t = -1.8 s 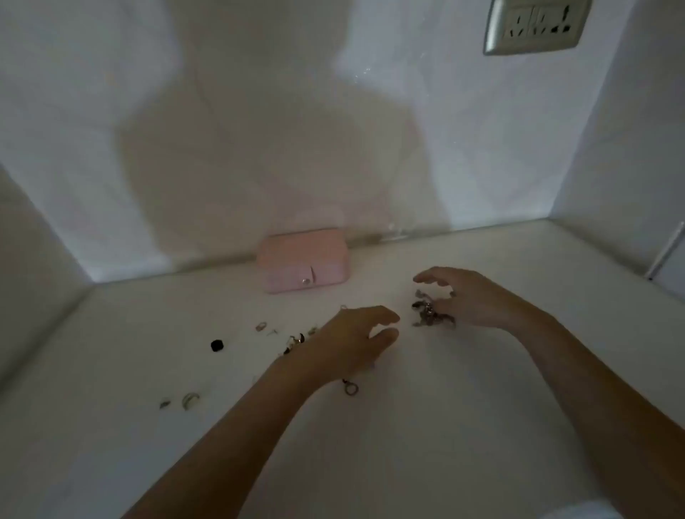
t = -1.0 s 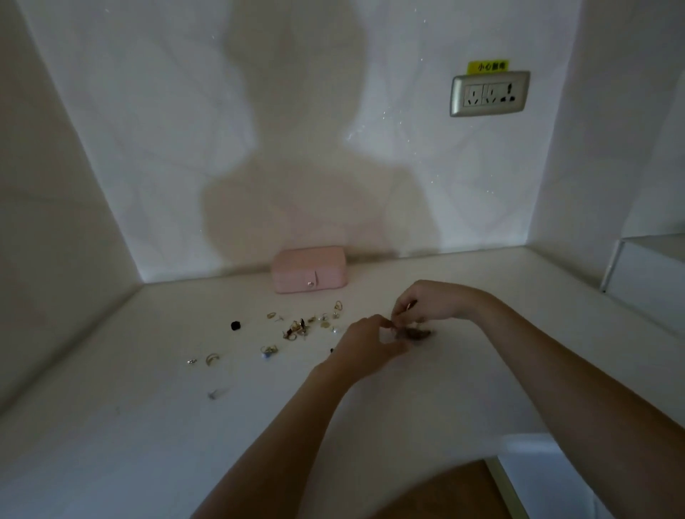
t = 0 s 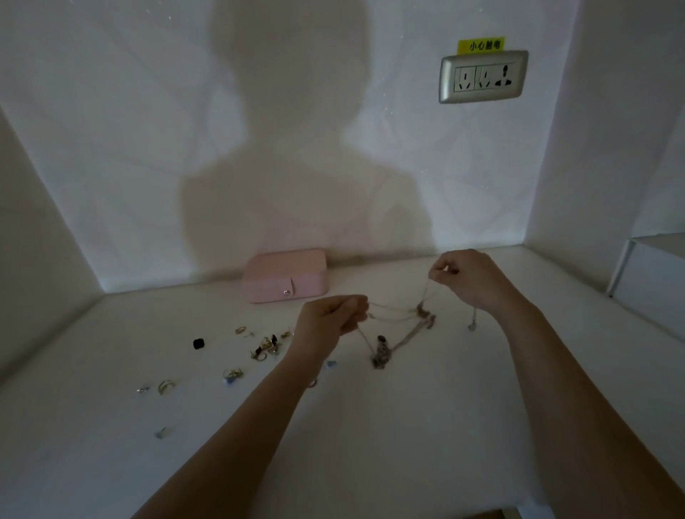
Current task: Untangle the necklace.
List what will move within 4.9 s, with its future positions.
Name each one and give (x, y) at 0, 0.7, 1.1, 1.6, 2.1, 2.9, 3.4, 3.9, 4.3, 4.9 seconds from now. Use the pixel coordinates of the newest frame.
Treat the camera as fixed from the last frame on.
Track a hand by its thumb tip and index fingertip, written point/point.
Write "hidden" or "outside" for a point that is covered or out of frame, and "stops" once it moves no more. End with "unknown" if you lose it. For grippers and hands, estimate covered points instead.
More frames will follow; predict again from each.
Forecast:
tangled thin chain necklace: (422, 312) (434, 262) (471, 312) (394, 314) (389, 318) (423, 326) (456, 349) (418, 330) (404, 323) (404, 325)
left hand: (351, 302)/(365, 301) (321, 279)/(323, 296) (406, 282)/(394, 261) (374, 254)/(359, 270) (380, 248)/(386, 267) (409, 319)/(414, 302) (464, 336)/(470, 323) (409, 333)/(425, 315) (397, 301)/(403, 300) (390, 311)/(398, 292)
right hand: (430, 272)/(430, 277) (486, 223)/(486, 236) (446, 253)/(432, 263) (442, 243)/(435, 247) (425, 237)/(433, 273) (474, 218)/(449, 209) (457, 236)/(428, 227) (460, 258)/(445, 251) (411, 282)/(426, 273) (396, 299)/(395, 296)

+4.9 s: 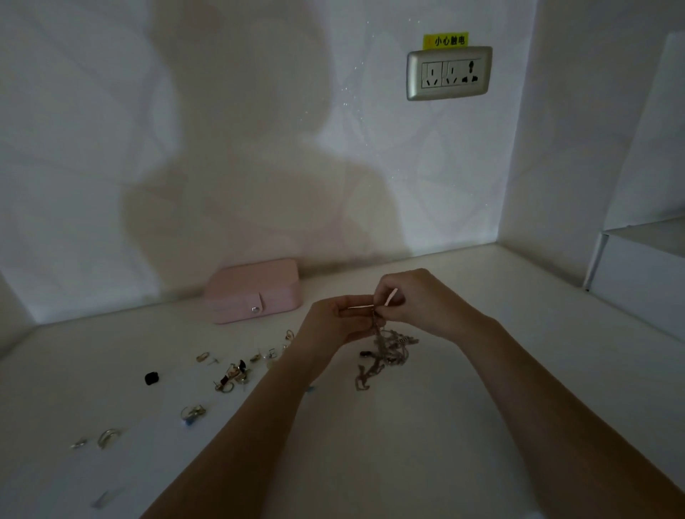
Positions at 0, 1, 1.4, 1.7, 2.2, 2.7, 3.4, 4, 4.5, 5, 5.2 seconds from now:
tangled thin chain necklace: (387, 337) (391, 308) (398, 278) (361, 314) (364, 333) (373, 327) (403, 349) (398, 341) (378, 316) (398, 305) (393, 309)
left hand: (371, 323)/(378, 301) (350, 285)/(353, 297) (335, 274)/(327, 300) (312, 264)/(324, 278) (341, 275)/(351, 269) (338, 265)/(332, 288) (346, 261)/(370, 269) (331, 255)/(355, 262) (345, 278)/(349, 269) (364, 287)/(366, 288) (374, 286)/(373, 284)
right hand: (377, 309)/(375, 306) (394, 276)/(378, 277) (416, 272)/(408, 263) (382, 317)/(375, 321) (348, 311)/(346, 312) (369, 278)/(366, 293) (362, 331)/(354, 327) (363, 316)/(357, 312) (372, 277)/(367, 278) (385, 269)/(379, 254) (376, 280)/(372, 266)

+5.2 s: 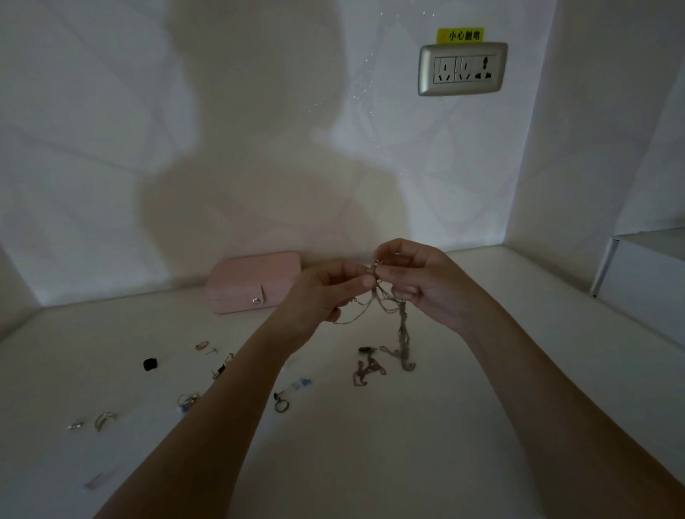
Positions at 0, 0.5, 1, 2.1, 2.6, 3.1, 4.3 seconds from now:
tangled thin chain necklace: (394, 305) (395, 305) (393, 316) (348, 321) (345, 300) (350, 292) (367, 312)
left hand: (375, 281)/(374, 279) (365, 283)/(370, 285) (384, 285)/(382, 286) (323, 253)/(329, 257) (324, 254)/(324, 276) (339, 246)/(354, 231) (365, 280)/(374, 260)
right hand: (377, 275)/(374, 261) (396, 260)/(388, 251) (371, 275)/(366, 275) (402, 246)/(392, 260) (460, 212)/(437, 206) (429, 262)/(422, 270) (368, 284)/(364, 285)

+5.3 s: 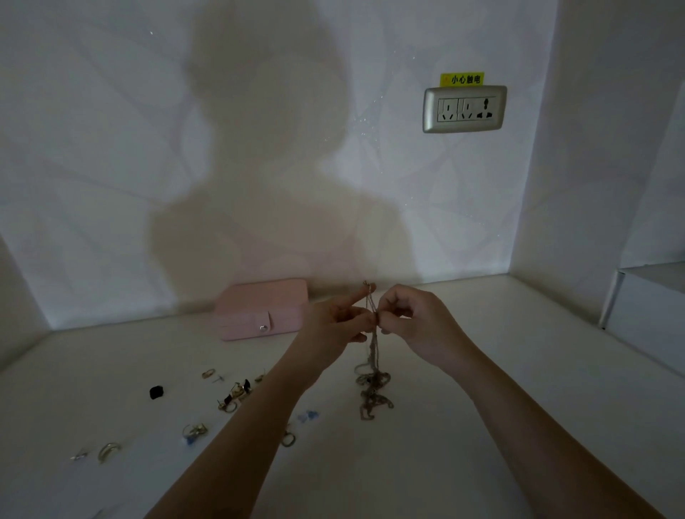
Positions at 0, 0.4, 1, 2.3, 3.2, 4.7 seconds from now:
left hand: (375, 317)/(377, 284) (367, 310)/(365, 274) (377, 319)/(379, 275) (374, 318)/(385, 284) (374, 321)/(368, 275) (387, 328)/(399, 293)
right hand: (379, 318)/(380, 319) (372, 320)/(365, 317) (381, 319)/(379, 321) (381, 306)/(387, 298) (376, 307)/(370, 297) (394, 309)/(395, 303)

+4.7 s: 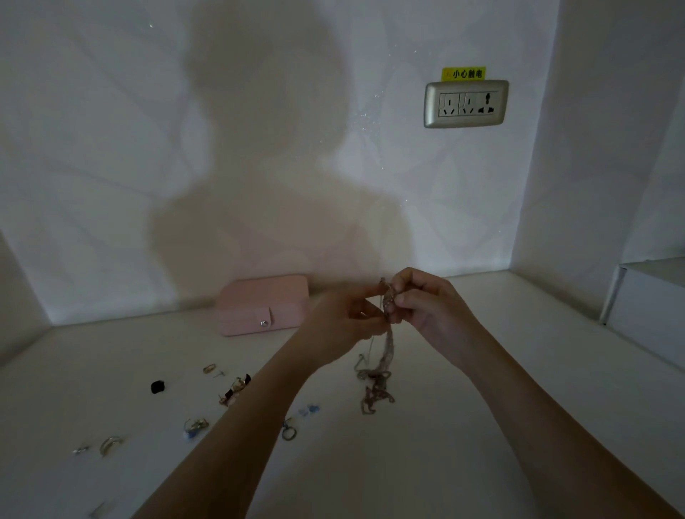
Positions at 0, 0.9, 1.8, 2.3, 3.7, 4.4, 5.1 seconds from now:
tangled thin chain necklace: (387, 334) (377, 344) (376, 355) (390, 346) (366, 345) (380, 345) (363, 354)
left hand: (387, 322)/(400, 287) (370, 308)/(379, 319) (359, 314)/(372, 326) (355, 289)/(362, 316) (365, 338)/(357, 331) (367, 345)/(365, 340) (352, 325)/(358, 325)
right hand: (394, 303)/(396, 297) (378, 310)/(377, 313) (367, 324)/(368, 311) (368, 311)/(367, 311) (375, 315)/(370, 315) (485, 267)/(487, 263) (379, 334)/(367, 327)

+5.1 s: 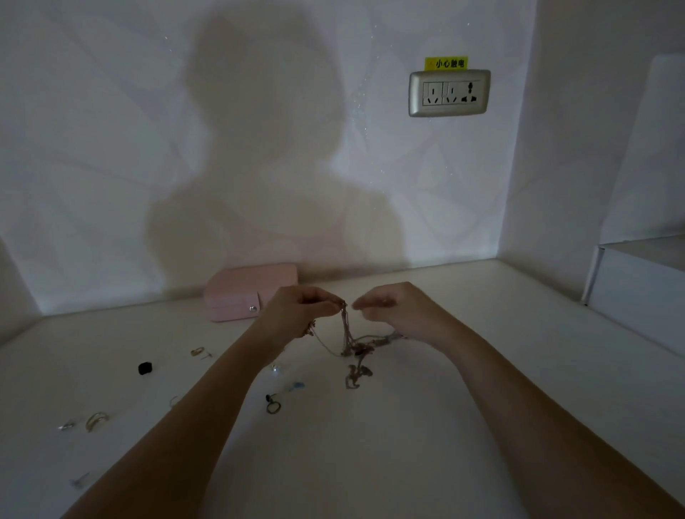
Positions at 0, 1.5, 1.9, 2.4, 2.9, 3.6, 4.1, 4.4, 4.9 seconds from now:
tangled thin chain necklace: (348, 332) (325, 315) (315, 302) (341, 310) (380, 304) (391, 334) (384, 337) (377, 336) (393, 319)
left hand: (337, 304)/(343, 304) (308, 284)/(306, 291) (294, 270)/(299, 270) (273, 261)/(276, 240) (297, 262)/(283, 306) (334, 271)/(352, 276) (308, 238)/(328, 222) (296, 240)/(316, 225) (270, 258)/(285, 248)
right hand: (364, 313)/(353, 308) (405, 245)/(406, 248) (420, 236)/(420, 242) (425, 322)/(436, 331) (449, 315)/(485, 279) (461, 313)/(474, 305) (379, 328)/(378, 323) (376, 334)/(371, 328) (397, 301)/(394, 300)

